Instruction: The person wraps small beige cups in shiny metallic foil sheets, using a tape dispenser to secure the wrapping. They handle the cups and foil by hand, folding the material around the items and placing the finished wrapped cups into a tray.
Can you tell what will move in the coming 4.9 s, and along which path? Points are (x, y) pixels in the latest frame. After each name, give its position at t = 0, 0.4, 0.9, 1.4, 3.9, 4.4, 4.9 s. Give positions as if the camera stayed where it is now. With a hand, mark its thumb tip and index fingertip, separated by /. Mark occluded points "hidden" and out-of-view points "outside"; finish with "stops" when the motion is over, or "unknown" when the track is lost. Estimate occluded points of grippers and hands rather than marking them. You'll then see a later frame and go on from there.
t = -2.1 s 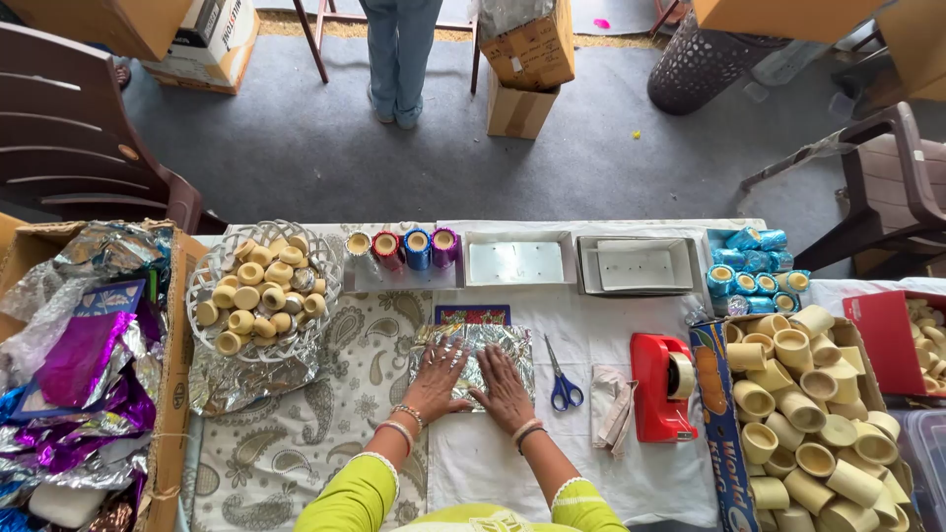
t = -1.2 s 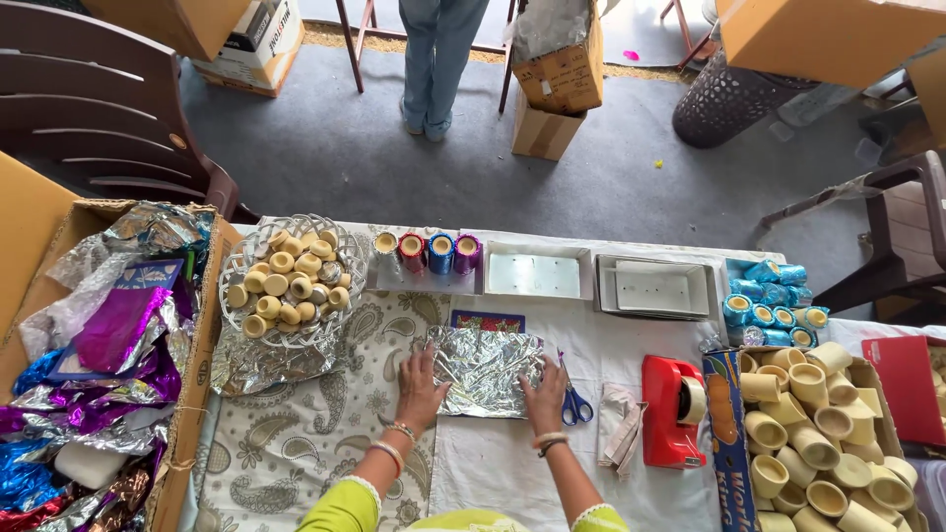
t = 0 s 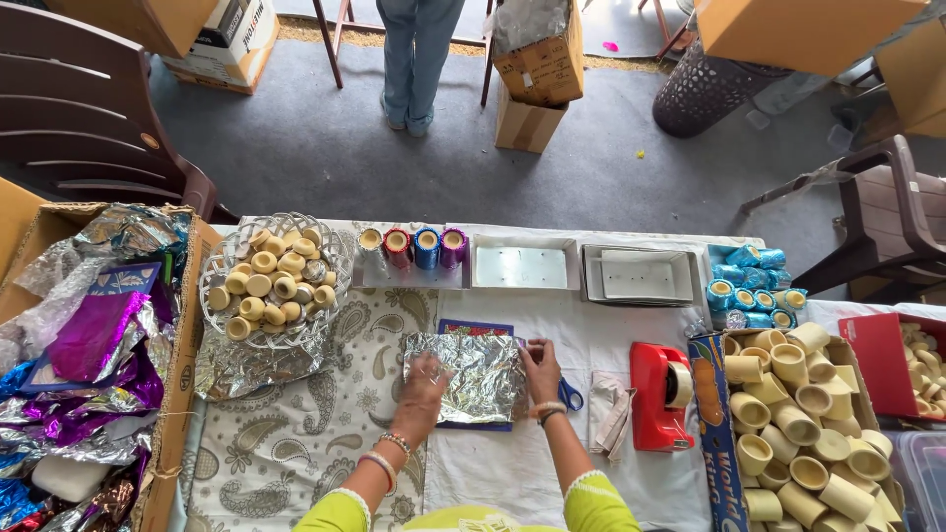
blue-handled scissors: (566, 390) (566, 390) (566, 390) (560, 388) (496, 384) stops
white cloth: (610, 414) (610, 414) (610, 414) (610, 414) (612, 437) (611, 445) (591, 395)
left hand: (425, 391)/(449, 370) (436, 403)/(476, 390) (436, 403)/(477, 392) (449, 404)/(473, 393) unknown
right hand: (522, 349)/(530, 343) (532, 341)/(525, 328) (528, 336)/(528, 322) (560, 406)/(573, 386) (612, 446)/(625, 423) (614, 458)/(616, 434) (596, 405)/(601, 390)

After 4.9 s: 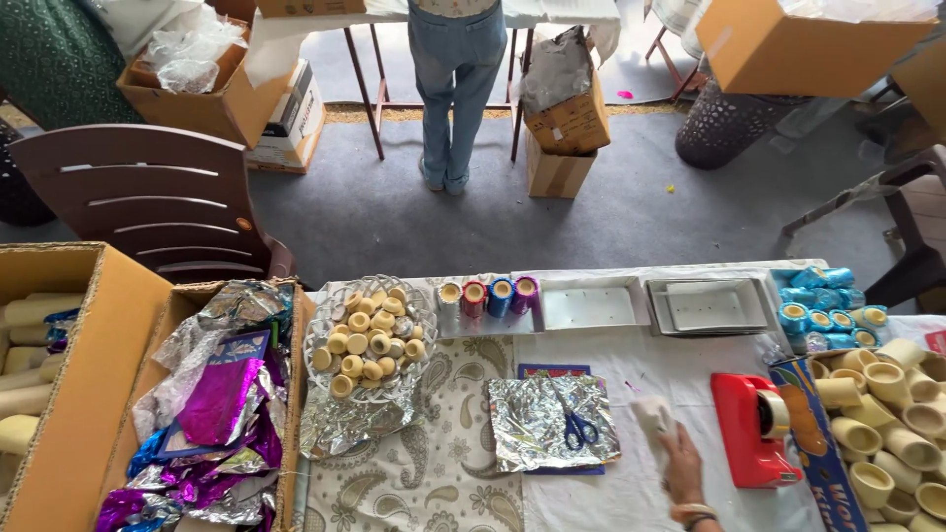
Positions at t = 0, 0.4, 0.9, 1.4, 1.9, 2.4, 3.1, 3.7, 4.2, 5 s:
white cloth: (655, 424) (482, 436) (546, 405) (537, 435) (528, 427) (515, 435) (567, 411) (504, 428) (522, 478) (581, 474)
tall beige cylindrical cup: hidden (459, 413) (515, 413) (503, 433) (492, 413) (490, 425) (495, 424) (507, 420) (517, 416) (530, 415)
right hand: (662, 434)/(664, 418) (507, 439)/(492, 409) (549, 398)/(528, 389) (540, 438)/(531, 427) (524, 437)/(518, 424) (514, 434)/(506, 412) (528, 436)/(519, 427) (511, 422)/(500, 395) (519, 413)/(503, 418) (580, 452)/(572, 448)

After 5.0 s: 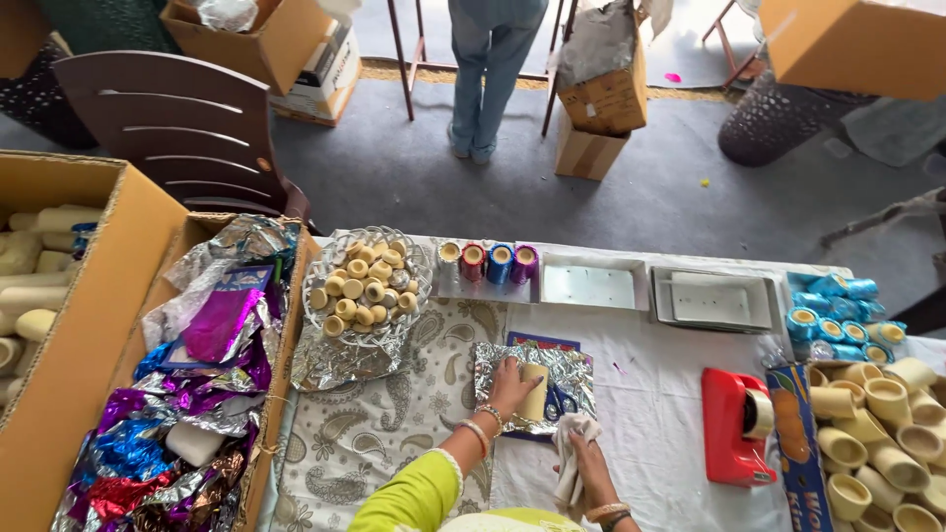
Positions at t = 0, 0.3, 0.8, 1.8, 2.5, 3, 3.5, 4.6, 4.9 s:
white cloth: (572, 454) (566, 447) (568, 444) (561, 437) (562, 435) (515, 375) (515, 390) (533, 420) (531, 439)
small round beige cap: hidden hidden hidden hidden hidden (456, 329) (497, 368) (494, 378) (493, 380)
left hand: (537, 379)/(516, 362) (438, 320)/(440, 318) (385, 260)/(384, 237) (393, 280)/(409, 265) (392, 285)/(395, 287) (450, 325)/(451, 327) (490, 368)/(496, 361) (485, 361)/(503, 361) (481, 356)/(504, 364)
right hand: (574, 432)/(568, 428) (578, 423)/(566, 421) (576, 424)/(568, 417) (569, 420)/(565, 417) (571, 418)/(565, 412) (524, 371)/(519, 357) (511, 376)/(509, 367) (512, 384)/(507, 367) (501, 419)/(504, 402)

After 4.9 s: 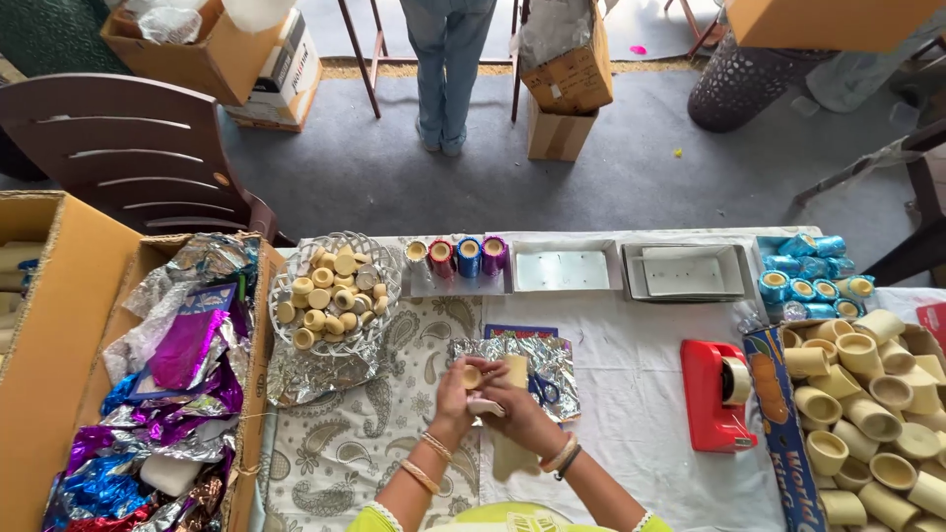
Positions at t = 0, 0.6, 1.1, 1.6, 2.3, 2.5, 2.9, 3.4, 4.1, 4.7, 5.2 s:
blue-handled scissors: (538, 383) (538, 383) (527, 372) (601, 367) (607, 377) stops
white cloth: (506, 436) (636, 406) (647, 399) stops
tall beige cylindrical cup: (514, 372) (514, 372) (506, 380) (508, 379) (507, 379) (507, 379) (506, 372) (539, 358) (519, 375) stops
small round beige cap: (470, 377) (416, 355) (418, 370) stops
left hand: (457, 354)/(481, 359) (424, 356)/(419, 356) (507, 391)/(511, 355) (510, 394)/(516, 356) (502, 357)/(493, 338) (490, 349)/(487, 331) (487, 349)/(480, 344) (483, 377)/(477, 373) (495, 441)/(491, 405) (480, 434)/(494, 417) (487, 401)/(483, 395)
right hand: (481, 414)/(483, 398) (647, 384)/(654, 363) (522, 379)/(527, 351) (595, 378)/(603, 359) (545, 412)/(575, 383) (528, 431)/(539, 395) (495, 392)/(525, 349) (550, 379)/(547, 341) (532, 406)/(526, 375) (551, 426)/(547, 415) (555, 404)/(557, 401)

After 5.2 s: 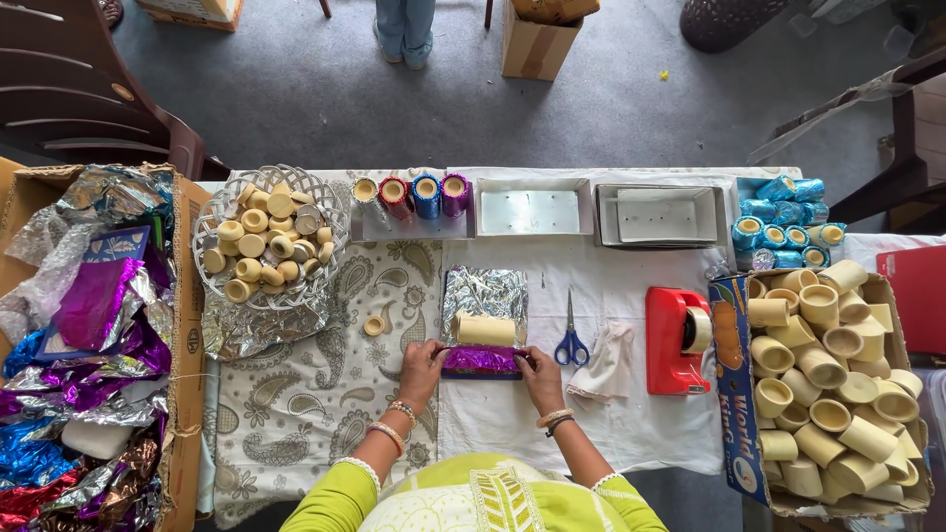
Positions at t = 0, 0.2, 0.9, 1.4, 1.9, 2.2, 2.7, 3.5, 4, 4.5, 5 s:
left hand: (447, 353)/(444, 347) (443, 352)/(440, 347) (471, 401)/(477, 361) (456, 371)/(466, 354) (455, 365)/(460, 357) (454, 357)/(459, 351) (461, 335)/(454, 330) (457, 331)/(455, 329) (452, 326)/(452, 321) (472, 356)/(484, 331) (471, 358)/(483, 330)
right hand: (516, 358)/(519, 354) (516, 357)/(521, 350) (516, 361)/(514, 351) (496, 379)/(495, 359) (498, 370)/(502, 364) (499, 359)/(499, 350) (504, 344)/(503, 336) (503, 333)/(507, 327) (502, 334)/(490, 329) (502, 333)/(490, 325) (521, 334)/(518, 320)

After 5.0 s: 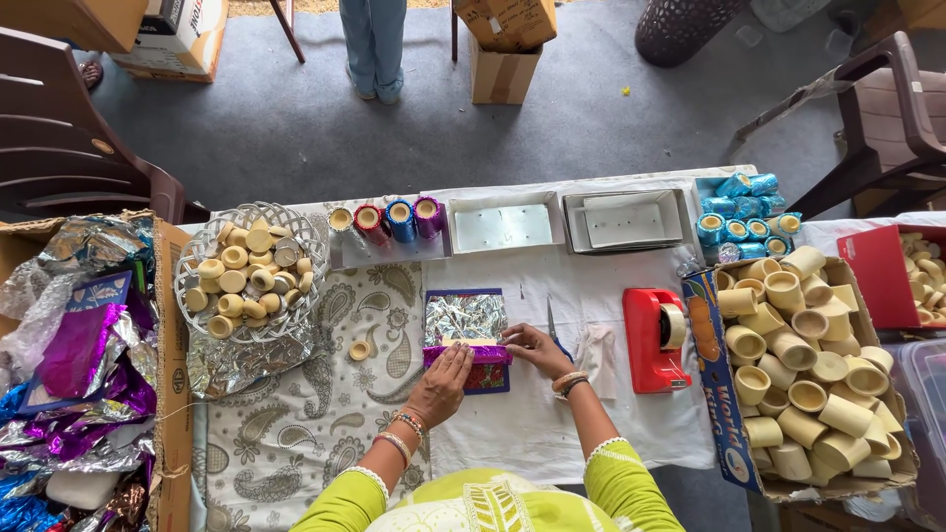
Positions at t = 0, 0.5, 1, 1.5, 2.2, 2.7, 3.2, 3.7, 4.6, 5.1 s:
right hand: (506, 349)/(501, 335) (506, 354)/(506, 344) (665, 370)/(665, 368) (675, 372)/(672, 371) (684, 384)/(684, 386) (682, 388)/(680, 388) (686, 390)/(680, 389) (598, 384)/(597, 381) (475, 339)/(479, 335) (475, 335)/(478, 332)

